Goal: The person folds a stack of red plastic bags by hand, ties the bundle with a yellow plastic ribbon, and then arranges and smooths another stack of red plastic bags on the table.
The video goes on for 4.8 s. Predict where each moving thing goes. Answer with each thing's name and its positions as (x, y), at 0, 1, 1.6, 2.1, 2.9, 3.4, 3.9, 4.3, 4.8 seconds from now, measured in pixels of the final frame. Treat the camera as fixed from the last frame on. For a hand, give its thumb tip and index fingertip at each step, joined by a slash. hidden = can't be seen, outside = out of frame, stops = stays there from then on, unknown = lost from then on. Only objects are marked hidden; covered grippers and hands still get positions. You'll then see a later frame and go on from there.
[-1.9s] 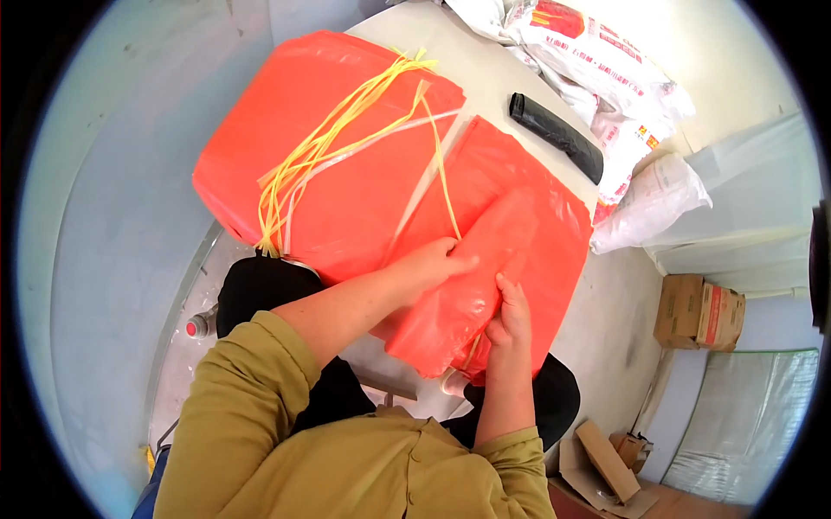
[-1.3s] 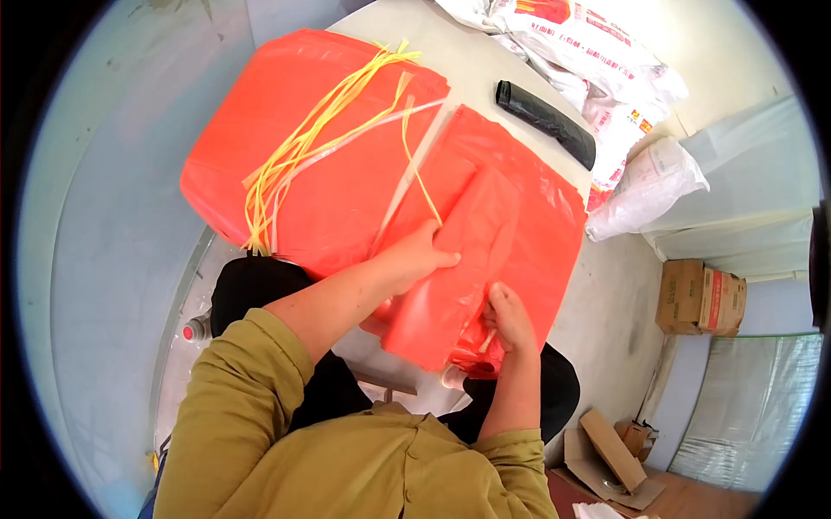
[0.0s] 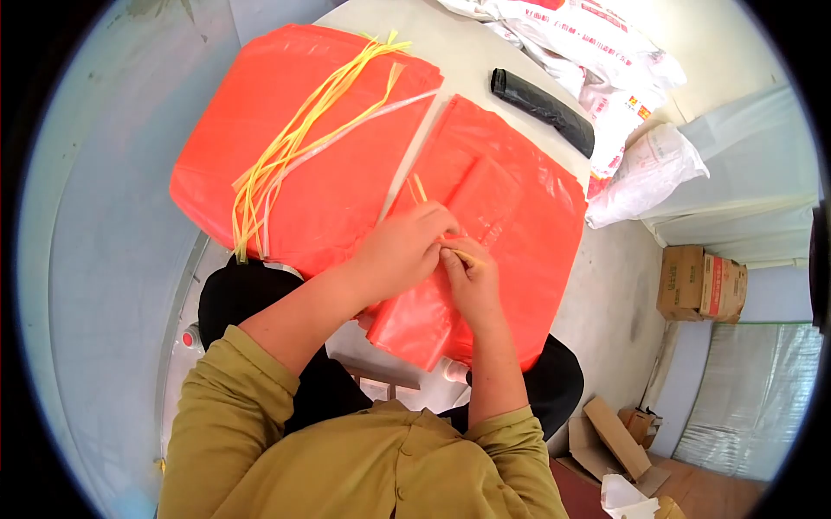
folded bundle of red plastic bags: (449, 266) (438, 281) (442, 267) stops
yellow plastic ribbon: (453, 252) (461, 260) (451, 250) (437, 242) (462, 238) (451, 229) (455, 239) (451, 242) (447, 244)
left hand: (442, 247)/(449, 236) (450, 250)/(443, 246) (427, 239)/(409, 235) (421, 233)/(407, 233) (443, 248)/(442, 242) (445, 240)/(436, 241) (442, 249)/(437, 245) (438, 242)/(434, 243) (426, 228)/(422, 227)
right hand: (441, 253)/(438, 243) (452, 263)/(451, 261) (471, 264)/(473, 256) (449, 242)/(444, 251) (452, 244)/(446, 249) (453, 251)/(454, 246) (455, 249)/(455, 238) (455, 249)/(455, 240) (455, 266)/(455, 255)

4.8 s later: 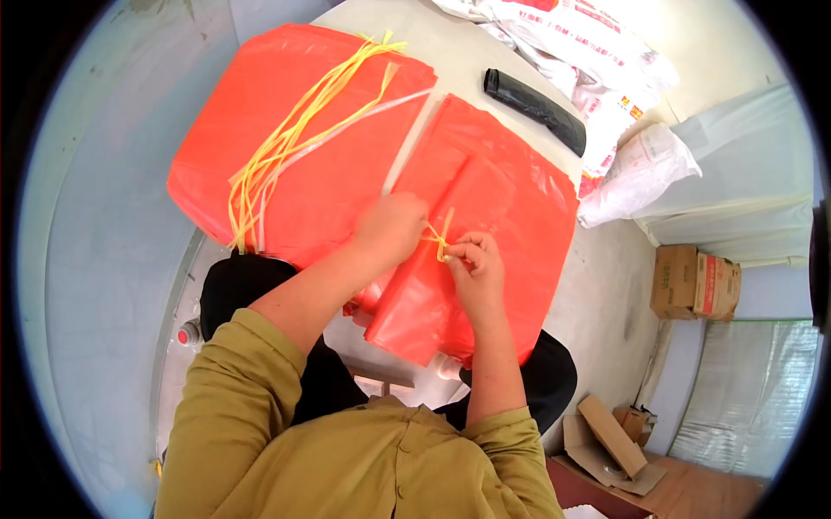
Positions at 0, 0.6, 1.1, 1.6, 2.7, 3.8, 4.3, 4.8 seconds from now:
folded bundle of red plastic bags: (434, 262) (446, 263) (431, 249) (428, 274) (225, 128) (262, 119) stops
yellow plastic ribbon: (440, 241) (440, 244) (432, 234) (431, 266) (268, 115) stops
left hand: (420, 223)/(415, 222) (426, 261)/(427, 248) (423, 244)/(425, 237) (424, 230)/(426, 223) (319, 224)/(313, 171) (274, 162)/(254, 126) (277, 152)/(257, 118) (408, 234)/(418, 186)
right hand: (448, 261)/(447, 249) (468, 278)/(505, 248) (455, 275)/(484, 239) (432, 328)/(447, 289) (232, 193)/(240, 161) (325, 227)/(343, 182) (332, 218)/(351, 174) unknown

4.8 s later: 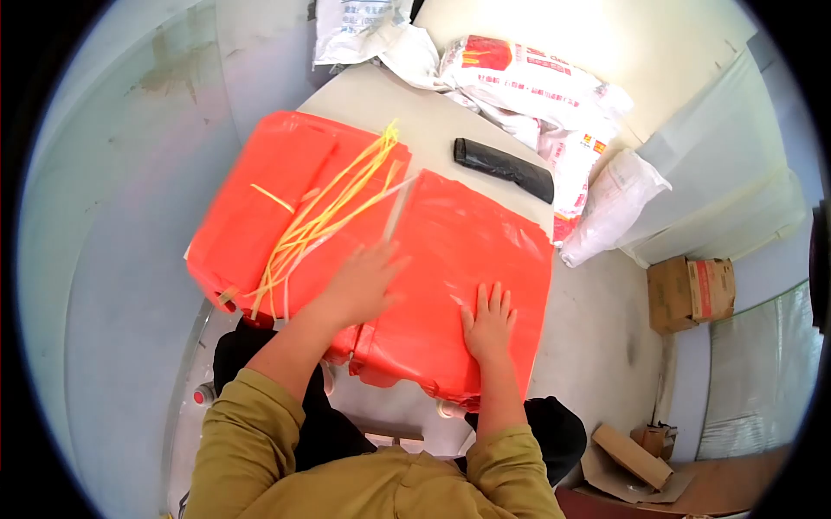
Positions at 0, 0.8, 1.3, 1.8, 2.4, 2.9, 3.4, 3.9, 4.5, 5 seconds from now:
left hand: (398, 297)/(403, 256) (412, 298)/(419, 260) (419, 278)/(412, 239) (414, 279)/(409, 241) (408, 280)/(414, 244) (409, 279)/(412, 244) (411, 278)/(415, 244) (428, 294)/(439, 256) (439, 300)/(450, 260) (442, 341)/(460, 306)

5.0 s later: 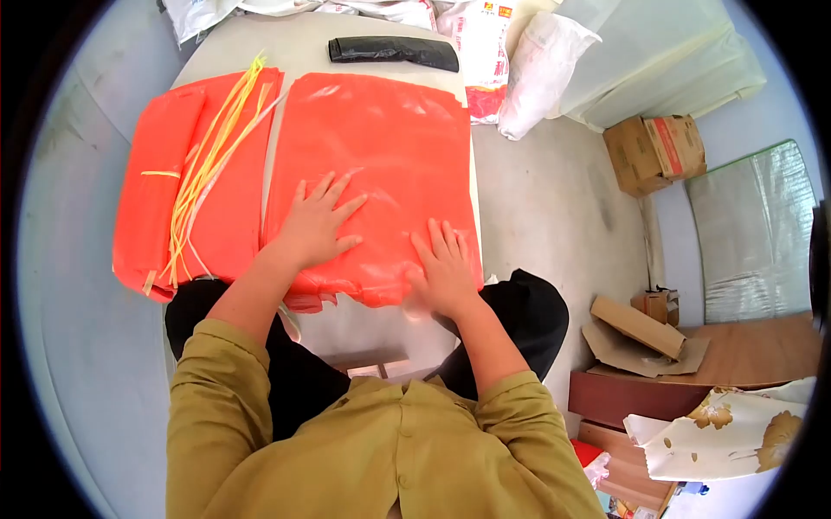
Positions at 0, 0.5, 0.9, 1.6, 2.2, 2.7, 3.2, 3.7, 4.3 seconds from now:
left hand: (354, 239)/(361, 195) (349, 224)/(348, 179) (348, 225)/(352, 180) (382, 284)/(392, 233) (378, 307)/(393, 254) (394, 303)/(390, 252) (422, 286)/(424, 250) (430, 285)/(429, 259) (430, 275)/(446, 248)
right hand: (408, 272)/(417, 235) (409, 267)/(425, 229) (416, 266)/(431, 231) (487, 263)/(488, 244) (477, 279)/(484, 253) (470, 281)/(479, 251) (472, 286)/(473, 255) (478, 291)/(476, 274) (483, 280)/(478, 261)

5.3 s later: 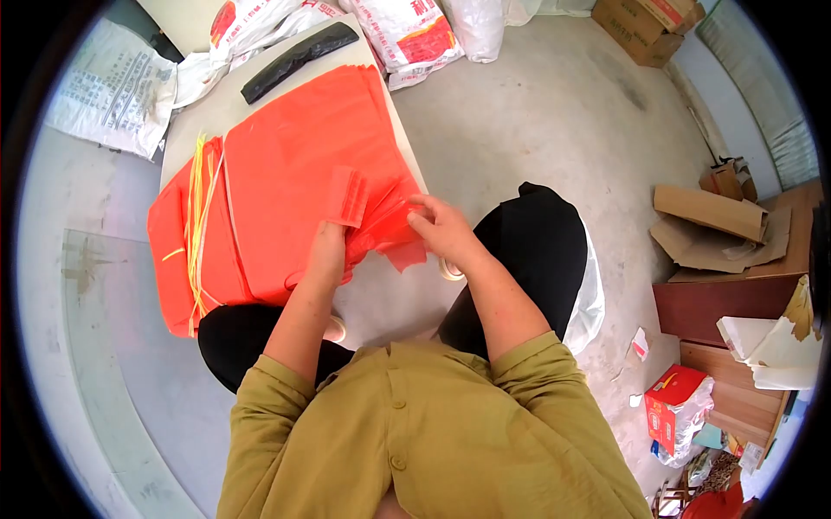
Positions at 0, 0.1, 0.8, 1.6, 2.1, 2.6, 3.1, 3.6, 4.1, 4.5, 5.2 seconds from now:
left hand: (335, 207)/(354, 210) (335, 207)/(353, 210) (381, 253)/(375, 252) (332, 263)/(316, 224) (273, 268)/(248, 248) (266, 260)/(242, 243) (266, 259)/(249, 239) (269, 256)/(254, 234) (268, 257)/(253, 235) (266, 255)/(250, 235) (257, 250)/(246, 229)
right hand: (410, 217)/(412, 200) (408, 223)/(409, 201) (415, 223)/(403, 237) (422, 253)/(425, 241) (411, 240)/(416, 231) (396, 207)/(407, 182) (387, 201)/(384, 180) (405, 197)/(418, 165) (401, 196)/(411, 184) (405, 204)/(411, 175) (401, 213)/(417, 194)

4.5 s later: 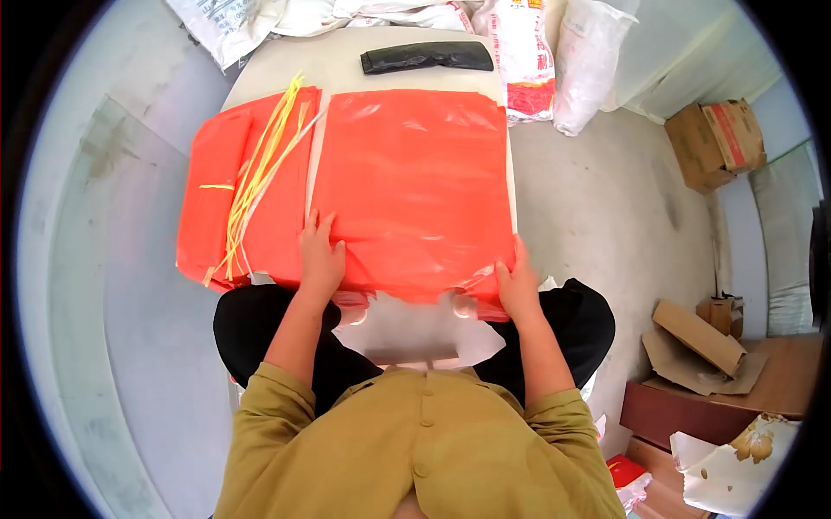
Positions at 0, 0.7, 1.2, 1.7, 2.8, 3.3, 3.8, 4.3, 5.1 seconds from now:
left hand: (338, 243)/(330, 214) (329, 233)/(325, 205) (329, 230)/(327, 202) (329, 228)/(328, 199) (356, 224)/(353, 189) (385, 219)/(383, 184) (386, 218)/(383, 183) (366, 256)/(362, 219) (373, 287)/(376, 255)
right hand: (501, 259)/(514, 235) (497, 267)/(509, 252) (490, 276)/(506, 248) (507, 283)/(512, 261) (458, 241)/(466, 209) (434, 236)/(442, 197) unknown

